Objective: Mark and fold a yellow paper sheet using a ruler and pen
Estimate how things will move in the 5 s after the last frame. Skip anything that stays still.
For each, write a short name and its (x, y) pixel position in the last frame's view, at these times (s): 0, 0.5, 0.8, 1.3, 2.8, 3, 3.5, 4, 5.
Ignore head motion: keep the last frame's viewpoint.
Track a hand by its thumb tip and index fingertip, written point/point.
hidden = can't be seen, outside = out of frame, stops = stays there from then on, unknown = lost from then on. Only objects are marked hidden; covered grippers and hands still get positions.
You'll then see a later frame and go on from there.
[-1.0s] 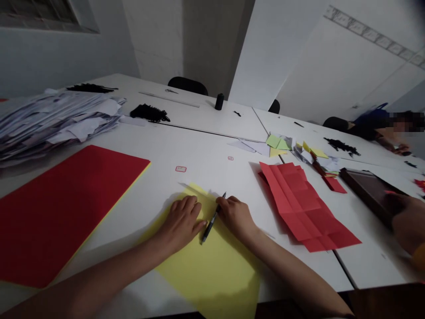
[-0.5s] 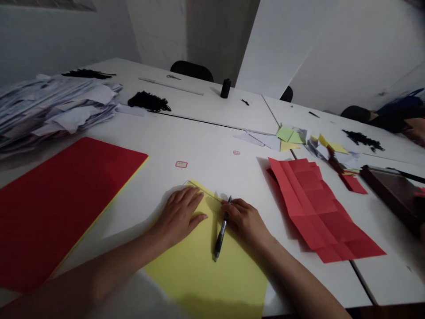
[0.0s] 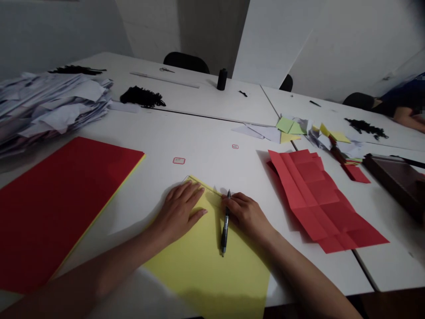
black pen: (225, 225) (226, 224) (225, 223) (225, 223) (225, 223) (225, 223) (225, 223) (225, 222) (230, 170)
right hand: (226, 210)/(221, 207) (227, 209)/(222, 206) (226, 209)/(222, 205) (227, 208)/(221, 204) (227, 209)/(222, 202) (227, 209)/(221, 202) (227, 208)/(221, 203) (227, 209)/(221, 203) (214, 179)/(216, 179)

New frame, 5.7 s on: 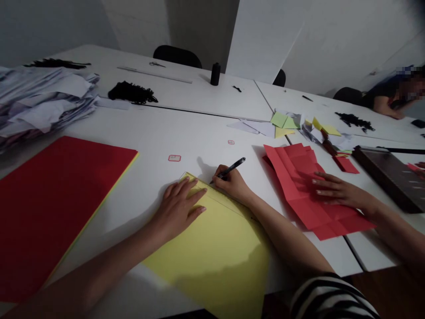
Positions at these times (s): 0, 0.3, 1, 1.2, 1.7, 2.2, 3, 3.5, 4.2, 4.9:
clear plastic ruler: (223, 198) (223, 198) (223, 198) (225, 201) (237, 207) (243, 210) stops
black pen: (229, 170) (228, 171) (237, 210) (237, 218) (253, 224) (260, 228) stops
right hand: (214, 180)/(216, 180) (213, 180)/(216, 181) (225, 200)/(215, 198) (224, 211)/(213, 207) (237, 215)/(225, 210) (246, 216)/(230, 213) stops

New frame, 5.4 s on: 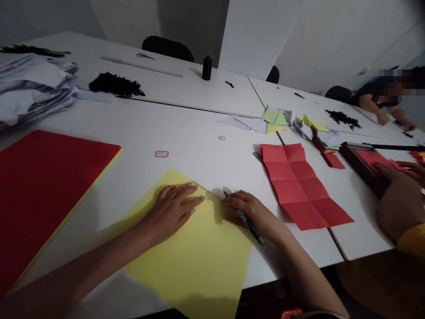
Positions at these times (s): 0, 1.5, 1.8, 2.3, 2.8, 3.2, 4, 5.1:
yellow paper sheet: (182, 244) (182, 244) (182, 244) (182, 244) (182, 244) (182, 244) (173, 237) (149, 237)
clear plastic ruler: (228, 206) (229, 210) (230, 209) (230, 209) (230, 209) (231, 210) (238, 219) (237, 224)
black pen: (244, 219) (238, 180) (241, 180) (240, 182) (240, 182) (251, 174) (248, 246) (252, 258)
left hand: (189, 207)/(204, 201) (188, 208)/(204, 201) (189, 207)/(204, 201) (190, 207)/(204, 201) (189, 207)/(204, 201) (190, 207)/(203, 201) (181, 202)/(192, 187) (195, 216)/(203, 205)
right hand: (229, 217)/(219, 205) (220, 186)/(218, 186) (223, 191)/(224, 190) (224, 193)/(224, 191) (224, 193)/(224, 191) (232, 177)/(233, 180) (239, 233)/(224, 223) (248, 239)/(235, 226)

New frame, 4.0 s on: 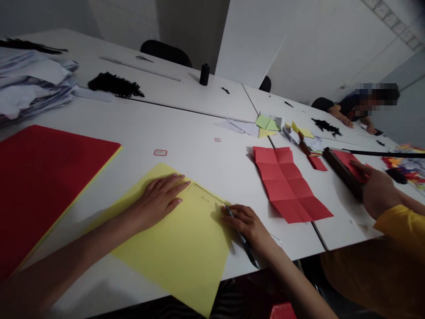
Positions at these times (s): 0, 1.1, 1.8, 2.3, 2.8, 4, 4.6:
yellow paper sheet: (171, 230) (148, 230) stops
black pen: (242, 237) (245, 248) stops
left hand: (179, 198)/(190, 185) (193, 211)/(200, 201) stops
right hand: (233, 226)/(220, 217) (242, 232)/(230, 219) stops

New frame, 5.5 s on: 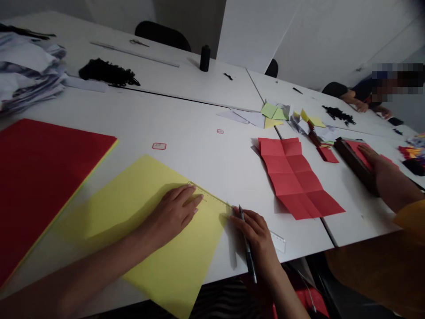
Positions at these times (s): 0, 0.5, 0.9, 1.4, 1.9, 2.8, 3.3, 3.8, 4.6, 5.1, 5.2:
yellow paper sheet: (147, 229) (147, 229) (147, 229) (147, 229) (147, 229) (147, 229) (147, 229) (154, 249) (147, 247) (174, 251) (125, 236)
clear plastic ruler: (234, 215) (234, 215) (234, 215) (233, 215) (233, 215) (233, 213) (234, 216) (218, 215) (234, 183) (241, 189) (244, 191)
black pen: (248, 246) (248, 246) (248, 246) (268, 237) (239, 179) (239, 182) (264, 171) (236, 237) (236, 200) (234, 202) (237, 200)
left hand: (194, 207)/(202, 197) (195, 207)/(203, 197) (195, 207)/(203, 197) (195, 206)/(204, 197) (194, 206)/(203, 198) (195, 206)/(204, 197) (194, 208)/(203, 199) (183, 223)/(183, 202) (189, 230)/(183, 226) (212, 259)/(219, 239) (198, 234)/(205, 219)
right hand: (243, 228)/(231, 217) (244, 227)/(232, 214) (243, 228)/(231, 216) (245, 221)/(237, 210) (218, 187)/(225, 189) (219, 190)/(228, 193) (249, 164)/(241, 166) (232, 224)/(218, 218) (235, 190)/(231, 183) (235, 190)/(227, 184) (238, 189)/(232, 184)

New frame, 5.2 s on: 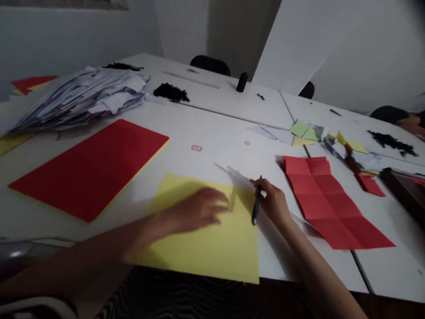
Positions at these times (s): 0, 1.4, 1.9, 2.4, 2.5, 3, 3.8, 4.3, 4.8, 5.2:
clear plastic ruler: (264, 195) (255, 202) (253, 195) stops
black pen: (257, 201) (243, 214) (246, 208) (245, 207) (246, 207) (262, 203) (258, 208) (257, 207) (275, 196) (243, 165)
left hand: (220, 216)/(227, 207) (220, 200)/(220, 192) (220, 204)/(223, 193) stops
right hand: (259, 192)/(254, 186) (245, 202)/(236, 198) (249, 196)/(241, 195) (248, 196)/(241, 193) (249, 197)/(243, 193) (255, 192)/(250, 192) (250, 196)/(245, 195) (250, 196)/(246, 195) (259, 184)/(254, 182) (220, 165)/(226, 168)

